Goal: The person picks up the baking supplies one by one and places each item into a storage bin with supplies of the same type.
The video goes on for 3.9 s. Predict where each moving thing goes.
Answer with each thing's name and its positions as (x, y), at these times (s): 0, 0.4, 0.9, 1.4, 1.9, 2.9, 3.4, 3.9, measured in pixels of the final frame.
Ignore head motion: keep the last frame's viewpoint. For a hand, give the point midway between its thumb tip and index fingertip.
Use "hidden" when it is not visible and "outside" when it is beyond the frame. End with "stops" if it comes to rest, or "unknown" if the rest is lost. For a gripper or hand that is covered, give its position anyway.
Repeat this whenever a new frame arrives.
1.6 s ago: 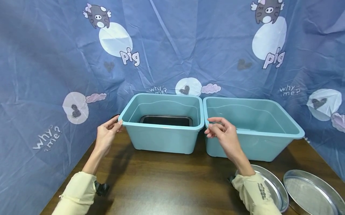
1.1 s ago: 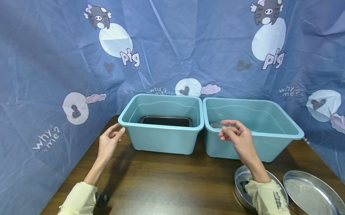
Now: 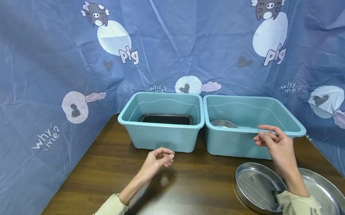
left hand: (172, 152) (186, 158) (199, 162) (211, 166) (218, 167) (229, 168) (234, 170) (235, 172)
right hand: (252, 128) (267, 130) (288, 130) (299, 129) (295, 126) stops

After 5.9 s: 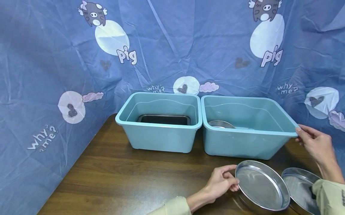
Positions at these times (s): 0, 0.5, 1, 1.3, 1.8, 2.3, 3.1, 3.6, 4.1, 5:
round metal flour sieve: (261, 186) (263, 184) (265, 182) (264, 179) (265, 178) (264, 170) (263, 159) (264, 154) (260, 146) (256, 130)
left hand: (234, 171) (235, 168) (235, 166) (234, 163) (235, 160) (233, 154) (231, 145) (231, 140) (228, 135) (225, 122)

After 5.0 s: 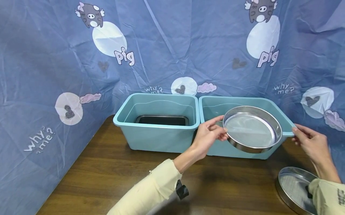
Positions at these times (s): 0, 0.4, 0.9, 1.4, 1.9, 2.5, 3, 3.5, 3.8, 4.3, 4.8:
round metal flour sieve: (252, 130) (249, 124) (248, 118) (245, 114) (243, 112) (242, 111) (223, 123) stops
left hand: (222, 122) (220, 118) (220, 115) (218, 113) (217, 110) (218, 107) (220, 113) (225, 117) (226, 120) (234, 133) (244, 149)

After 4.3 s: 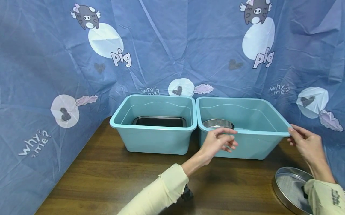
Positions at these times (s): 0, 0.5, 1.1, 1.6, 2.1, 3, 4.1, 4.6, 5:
left hand: (231, 134) (240, 150) (252, 165) (258, 169) (259, 171) (267, 177) (275, 178) stops

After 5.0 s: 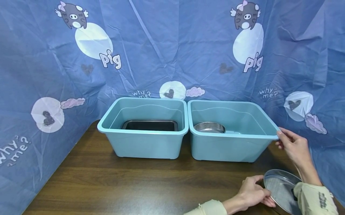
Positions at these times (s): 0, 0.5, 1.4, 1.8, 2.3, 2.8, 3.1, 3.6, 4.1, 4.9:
round metal flour sieve: (288, 193) (286, 192) (282, 188) (277, 185) (273, 183) (270, 181) (266, 179) (262, 176) (259, 175) (259, 174)
left hand: (264, 181) (262, 178) (258, 174) (253, 172) (249, 170) (245, 168) (242, 167) (238, 164) (235, 163) (234, 161)

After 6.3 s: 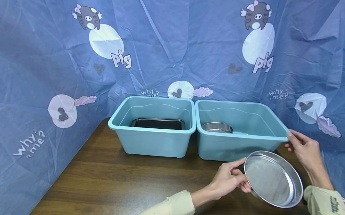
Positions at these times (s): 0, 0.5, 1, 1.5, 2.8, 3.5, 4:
round metal flour sieve: (273, 180) (271, 177) (271, 171) (273, 166) (260, 142) (253, 130) (249, 124)
left hand: (245, 164) (242, 162) (240, 157) (241, 153) (231, 136) (226, 126) (223, 121)

